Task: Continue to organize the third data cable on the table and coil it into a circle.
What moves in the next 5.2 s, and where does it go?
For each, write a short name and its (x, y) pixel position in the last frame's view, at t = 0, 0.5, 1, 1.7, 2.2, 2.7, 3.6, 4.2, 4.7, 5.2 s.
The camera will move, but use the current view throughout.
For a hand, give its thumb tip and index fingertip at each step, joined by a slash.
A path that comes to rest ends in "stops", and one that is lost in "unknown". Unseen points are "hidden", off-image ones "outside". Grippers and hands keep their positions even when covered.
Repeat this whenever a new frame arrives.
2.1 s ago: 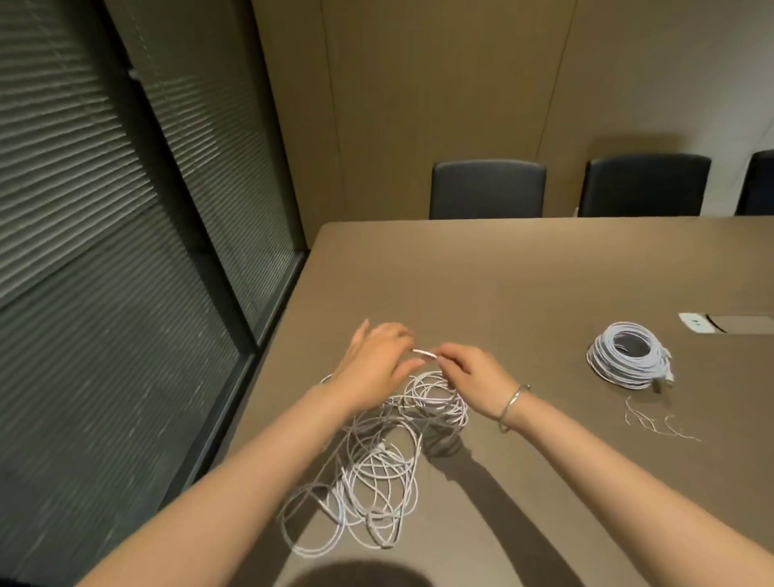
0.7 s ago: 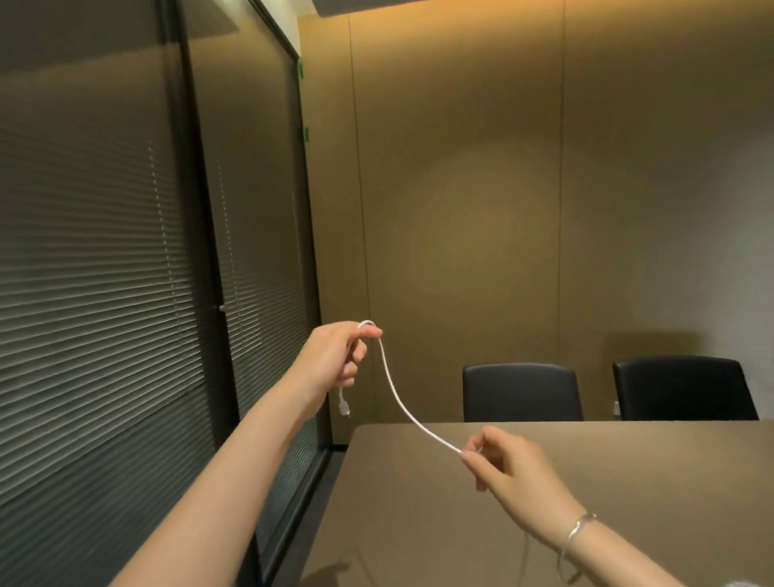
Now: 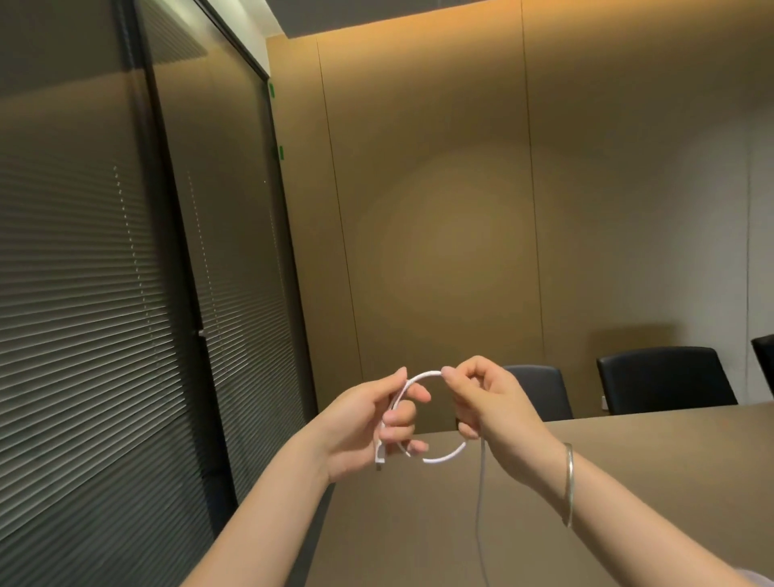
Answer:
long loose white data cable: (429, 414) (411, 373) (365, 353) (401, 407) (416, 390) (390, 296) (366, 345) (358, 414) (405, 445) (349, 388)
left hand: (411, 370)/(429, 397) (380, 331)/(394, 344) (334, 319)/(351, 331) (401, 367)/(418, 387) (406, 334)/(408, 355) (356, 254)/(364, 268) (324, 308)/(343, 321) (344, 370)/(358, 395) (391, 383)/(401, 412) (319, 346)/(326, 360)
right hand: (441, 369)/(457, 384) (421, 494)/(425, 490) (432, 468)/(432, 480) (421, 364)/(422, 370) (417, 362)/(420, 377) (411, 297)/(409, 317) (402, 434)/(393, 438) (393, 480)/(398, 490) (418, 387)/(425, 408) (457, 519)/(468, 529)

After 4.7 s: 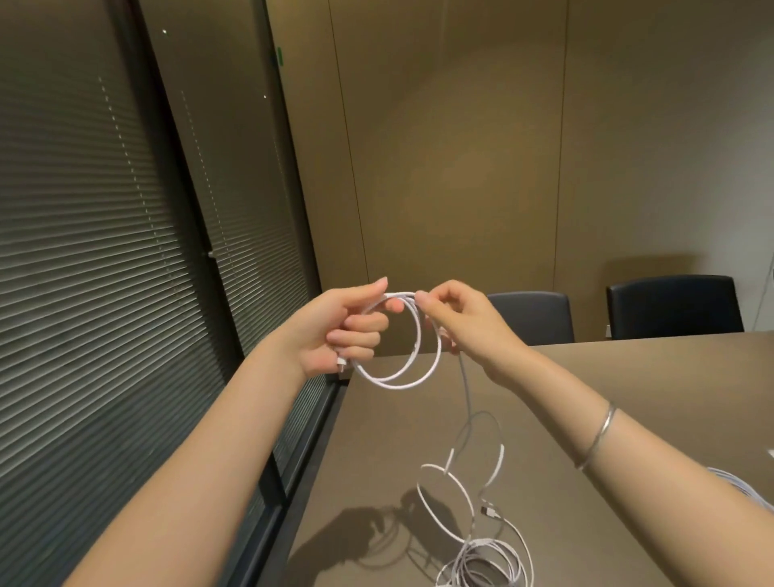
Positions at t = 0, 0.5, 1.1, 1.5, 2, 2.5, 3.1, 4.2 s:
long loose white data cable: (402, 343) (349, 293) (351, 293) (391, 324) (380, 360) (356, 332) (379, 320) (341, 321)
left hand: (388, 284)/(397, 310) (318, 250)/(324, 262) (325, 257)/(336, 276) (386, 291)/(386, 323) (395, 323)/(377, 334) (347, 303)/(348, 312) (373, 282)/(371, 296) (309, 278)/(309, 297)
right hand: (416, 290)/(423, 311) (450, 412)/(459, 421) (409, 372)/(408, 385) (380, 350)/(388, 377) (418, 404)/(428, 368) (453, 379)/(449, 385) (386, 393)/(423, 399) (459, 405)/(457, 414)

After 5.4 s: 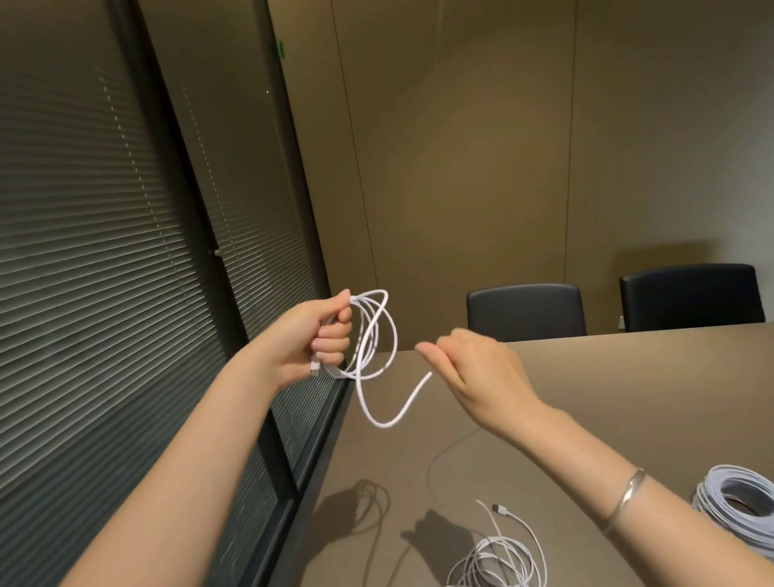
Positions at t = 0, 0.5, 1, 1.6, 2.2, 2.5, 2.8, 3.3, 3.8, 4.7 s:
long loose white data cable: (365, 341) (396, 363) (408, 370) (422, 360) (397, 322) (339, 281) (320, 296) (382, 371) (421, 382) (347, 310)
left hand: (353, 295)/(341, 319) (404, 321)/(412, 346) (403, 318)/(391, 341) (400, 307)/(403, 339) (364, 276)/(358, 304) (293, 243)/(293, 270) (274, 260)/(281, 287) (383, 315)/(378, 353) (404, 323)/(404, 349) (310, 273)/(322, 292)
right hand: (421, 345)/(454, 376) (426, 316)/(435, 334) (411, 327)/(406, 306) (442, 300)/(438, 340) (436, 339)/(409, 388) (442, 449)/(453, 460) (430, 432)/(438, 442) (415, 325)/(411, 343) (447, 324)/(443, 345) (405, 429)/(414, 435)

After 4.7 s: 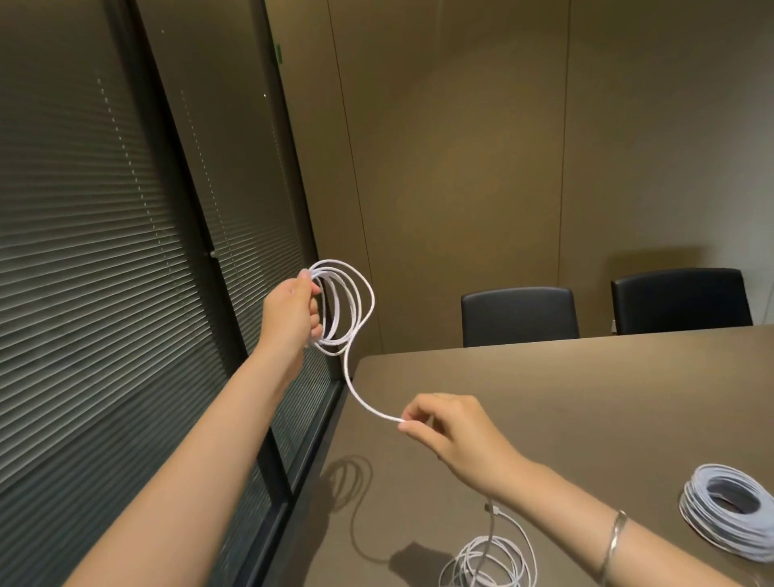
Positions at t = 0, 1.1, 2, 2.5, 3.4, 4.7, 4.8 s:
long loose white data cable: (341, 310) (411, 379) (424, 382) (426, 421) (415, 377) (337, 325) (341, 330)
left hand: (306, 273)/(317, 292) (406, 324)/(394, 351) (398, 346)/(411, 358) (412, 340)/(419, 381) (384, 318)/(371, 354) (294, 282)/(301, 314) (308, 285)/(312, 319)
right hand: (397, 426)/(405, 431) (444, 329)/(428, 323) (444, 319)/(439, 345) (417, 340)/(423, 375) (432, 362)/(416, 373) (424, 422)/(419, 441) (406, 415)/(400, 437)

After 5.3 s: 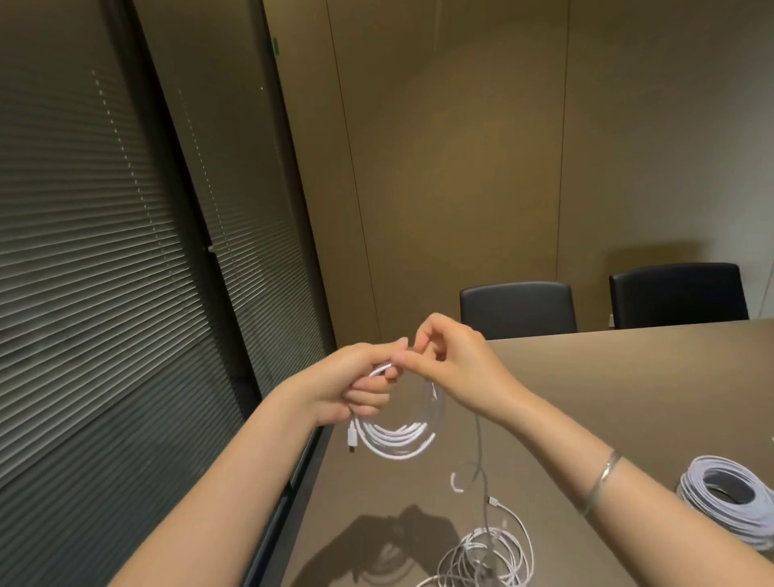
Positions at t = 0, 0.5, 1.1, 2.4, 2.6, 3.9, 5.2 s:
long loose white data cable: (397, 418) (398, 401) (413, 380) (342, 321) (363, 328) (400, 355) (332, 303)
left hand: (410, 345)/(386, 374) (404, 331)/(399, 376) (389, 315)/(382, 342) (305, 282)/(306, 308) (329, 291)/(323, 317) (368, 297)/(368, 328) (286, 261)/(302, 282)
right hand: (393, 354)/(419, 356) (436, 351)/(438, 358) (443, 337)/(409, 357) (437, 383)/(425, 386) (399, 380)/(381, 371) (425, 357)/(444, 362) (454, 421)/(448, 426)

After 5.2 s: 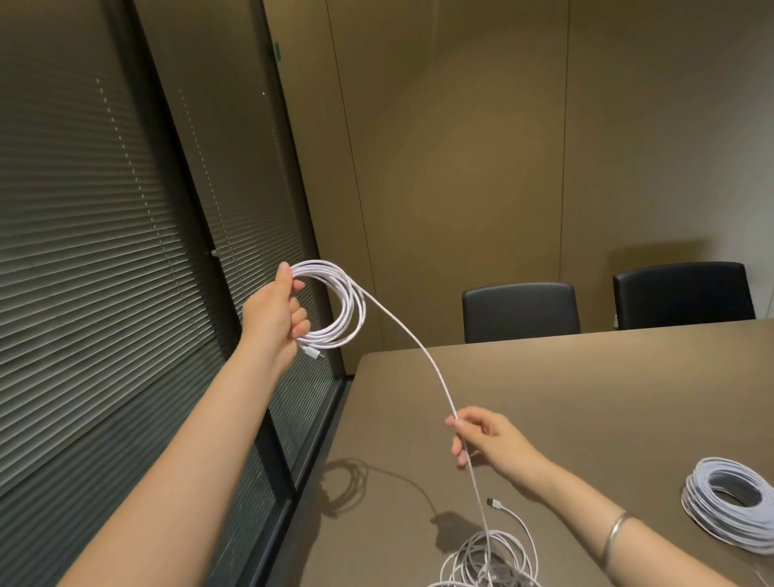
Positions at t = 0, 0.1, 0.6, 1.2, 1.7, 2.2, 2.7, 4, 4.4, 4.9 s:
long loose white data cable: (331, 306) (326, 312) (377, 364) (399, 441) (362, 327) (336, 314) (389, 409) (382, 352) (356, 326) (398, 356)
left hand: (285, 265)/(302, 286) (285, 271)/(297, 293) (377, 313)/(365, 342) (423, 365)/(399, 394) (316, 278)/(319, 302) (294, 273)/(303, 298) (407, 345)/(391, 387) (360, 302)/(359, 318) (319, 284)/(325, 300) (397, 325)/(402, 346)
right hand: (454, 423)/(448, 429) (451, 407)/(448, 409) (388, 361)/(384, 371) (410, 377)/(433, 384) (452, 395)/(452, 398) (422, 432)/(405, 422) (395, 366)/(396, 367) (462, 386)/(474, 406) (470, 396)/(472, 407) (394, 402)/(385, 393)

